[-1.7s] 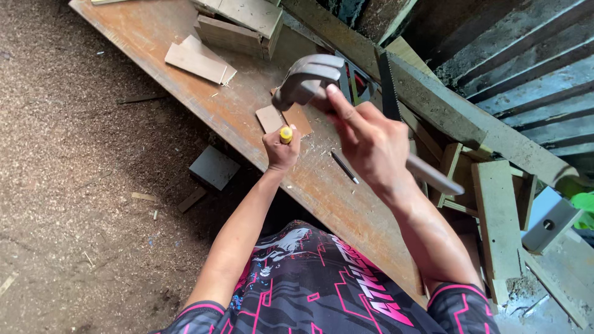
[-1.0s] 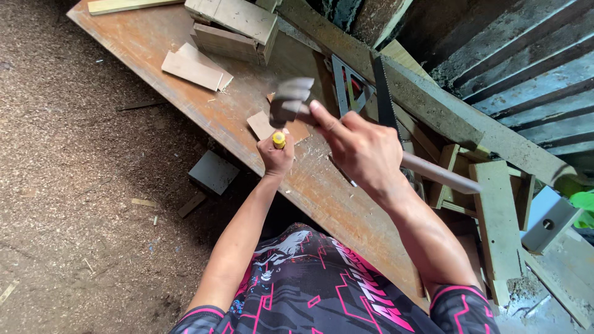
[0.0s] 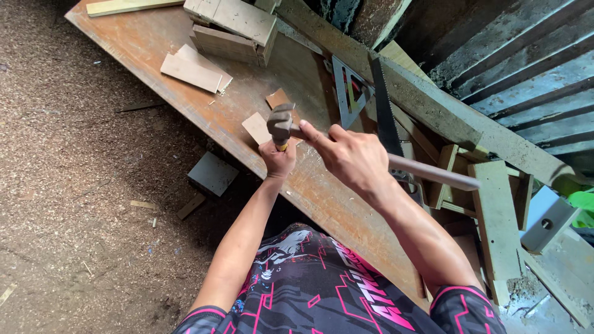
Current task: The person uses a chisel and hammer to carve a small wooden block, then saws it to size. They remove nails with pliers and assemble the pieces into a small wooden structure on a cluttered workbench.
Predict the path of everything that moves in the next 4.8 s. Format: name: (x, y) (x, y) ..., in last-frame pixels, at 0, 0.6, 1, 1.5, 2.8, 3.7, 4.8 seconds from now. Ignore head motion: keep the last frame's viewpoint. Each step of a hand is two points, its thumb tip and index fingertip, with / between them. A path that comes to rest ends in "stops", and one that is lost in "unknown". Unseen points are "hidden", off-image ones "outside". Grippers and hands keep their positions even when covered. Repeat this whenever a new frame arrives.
claw hammer: (362, 153) (360, 145) (365, 155) (348, 158) (354, 168) stops
yellow-handled chisel: (281, 146) (279, 141) (275, 132) (257, 143) (276, 153) (333, 173) (308, 148)
small pale plywood piece with brown back: (259, 129) (259, 129) (259, 129) (259, 129) (259, 129) (292, 112) (266, 38)
left hand: (290, 135)/(288, 141) (289, 132)/(284, 144) (290, 130)/(285, 136) (232, 117)/(238, 132) (253, 125)/(256, 138) (265, 158)/(285, 135) (275, 135)/(287, 113)
right hand: (318, 143)/(301, 120) (329, 136)/(325, 109) (320, 143)/(315, 120) (343, 153)/(349, 147) (321, 174)/(318, 180) (343, 183)/(344, 177) (302, 135)/(300, 143)

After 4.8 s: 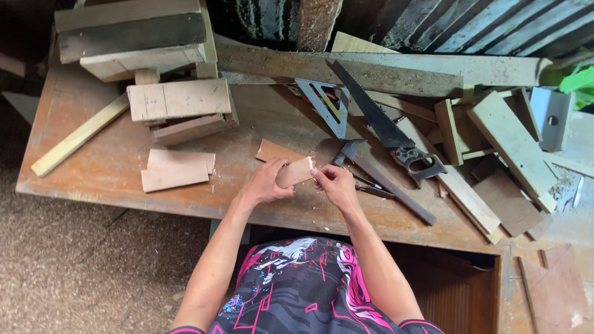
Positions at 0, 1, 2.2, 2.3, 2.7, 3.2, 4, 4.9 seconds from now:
small pale plywood piece with brown back: (291, 173) (297, 175) (281, 161) (276, 158) (261, 150) (258, 156) (257, 162) (299, 147)
red-handled pliers: (329, 98) (329, 98) (329, 98) (329, 98) (329, 98) (329, 98) hidden (309, 144)
left hand: (291, 189)/(288, 162) (299, 176)/(306, 171) (279, 167)/(283, 165) (276, 168)/(280, 165) (273, 167)/(277, 166) (273, 174)/(278, 172) (275, 172)/(277, 167) (309, 154)/(305, 146)
right hand: (314, 173)/(314, 180) (327, 163)/(324, 170) (301, 129)/(303, 112) (298, 122)/(303, 98) (293, 129)/(305, 102) (283, 118)/(286, 91) (289, 119)/(286, 113) (312, 158)/(317, 153)

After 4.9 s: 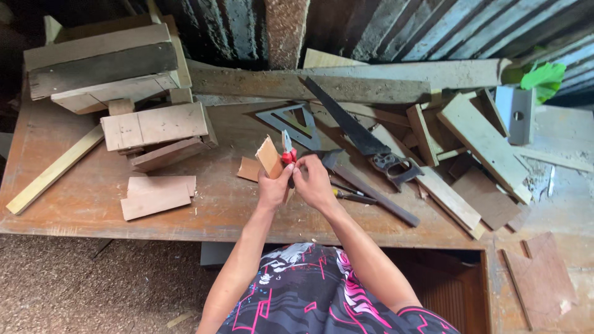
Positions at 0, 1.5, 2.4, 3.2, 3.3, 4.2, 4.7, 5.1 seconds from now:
small pale plywood piece with brown back: (271, 162) (289, 165) (295, 178) (299, 165) (299, 164) (296, 165) (299, 168) (301, 172)
red-handled pliers: (290, 156) (312, 161) (325, 180) (332, 180) (332, 180) (330, 178) (331, 182) (330, 189)
left hand: (291, 166)/(287, 158) (308, 175)/(302, 160) (310, 181)/(311, 170) (294, 174)/(289, 150) (295, 175)/(291, 149) (295, 177)/(293, 149) (297, 182)/(294, 156) (298, 186)/(297, 158)
right hand: (294, 169)/(298, 164) (309, 198)/(313, 163) (331, 199)/(321, 187) (333, 203)/(317, 189) (332, 202)/(318, 189) (321, 191)/(333, 186) (322, 188)/(329, 191) (322, 195)/(327, 205)

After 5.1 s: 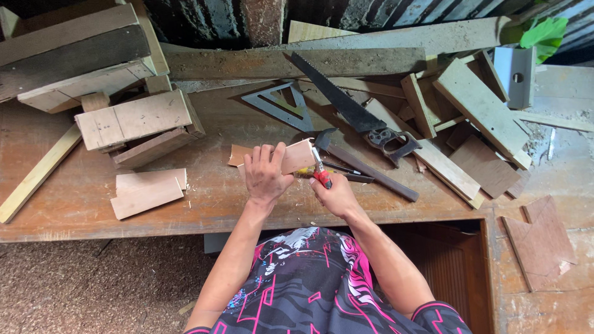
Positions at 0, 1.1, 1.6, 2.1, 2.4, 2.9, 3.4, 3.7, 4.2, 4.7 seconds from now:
small pale plywood piece with brown back: (288, 159) (288, 161) (296, 173) (296, 175) (293, 177) (294, 177) (291, 172) (291, 172) (297, 172) (299, 174)
red-handled pliers: (320, 173) (331, 160) (327, 158) (328, 163) (329, 165) (332, 169) (341, 157) (341, 154) (333, 158) (333, 160)
left hand: (286, 173)/(282, 145) (286, 170)/(278, 147) (294, 186)/(303, 176) (292, 187)/(310, 169) (290, 189)/(309, 173) (289, 191)/(304, 185) (286, 184)/(302, 180) (288, 183)/(303, 180) (294, 186)/(307, 185) (296, 186)/(307, 186)
right hand: (312, 181)/(318, 190) (323, 165)/(325, 171) (330, 161)/(325, 140) (334, 159)/(328, 140) (332, 161)/(326, 145) (324, 163)/(334, 163) (333, 158)/(339, 146) (335, 155)/(342, 136) (340, 157)/(336, 140) (340, 157)/(336, 144)

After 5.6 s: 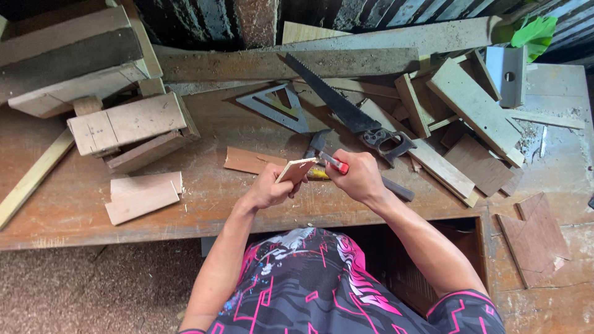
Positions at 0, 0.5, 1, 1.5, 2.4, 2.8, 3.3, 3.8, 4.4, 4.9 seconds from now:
small pale plywood piece with brown back: (294, 173) (290, 181) (295, 176) (295, 178) (296, 179) (298, 182) (301, 181) (301, 181) (301, 181) (298, 187)
red-handled pliers: (339, 165) (347, 147) (339, 154) (339, 158) (346, 160) (340, 158) (334, 163) stops
right hand: (328, 165)/(337, 166) (345, 154)/(346, 133) (347, 162)/(338, 140) (346, 162)/(344, 150) (338, 162)/(345, 153) (349, 166)/(339, 139) (341, 169)/(337, 156) (346, 170)/(338, 148) (345, 172)/(340, 157) (342, 173)/(341, 158)

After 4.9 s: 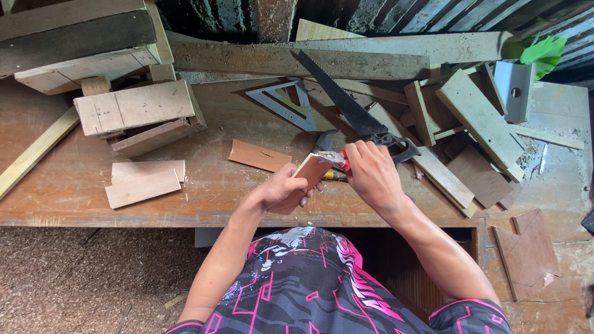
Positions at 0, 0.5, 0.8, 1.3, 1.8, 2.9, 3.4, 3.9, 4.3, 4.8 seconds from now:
small pale plywood piece with brown back: (303, 181) (311, 174) (299, 176) (302, 179) (302, 181) (185, 172) (88, 187) (155, 175) (208, 171) (204, 169)
orange-brown plywood piece: (259, 156) (259, 156) (259, 156) (259, 156) (259, 156) (259, 156) (259, 156) (259, 156) (259, 152) (251, 133)
pair of pale plywood pieces: (145, 184) (145, 184) (145, 184) (145, 184) (145, 184) (145, 184) (100, 177) (161, 180) (214, 175) (209, 175)
red-handled pliers: (343, 161) (346, 165) (356, 154) (351, 150) (349, 151) (292, 191) (276, 185) (255, 183) stops
left hand: (306, 186)/(318, 188) (309, 188)/(317, 191) (299, 182)/(316, 179) (304, 182)/(320, 181) (306, 183)/(322, 182) (205, 181)/(192, 151) (80, 187)/(81, 170) (163, 187)/(160, 160) (213, 189)/(212, 149) (183, 163)/(175, 152)
right hand: (349, 169)/(349, 154) (337, 174)/(345, 171) (348, 155)/(355, 146) (358, 156)/(357, 136) (347, 139)/(359, 145) (295, 201)/(296, 182) (283, 196)/(282, 177) (257, 194)/(259, 175) (261, 170)/(266, 141) (258, 151)/(254, 136)

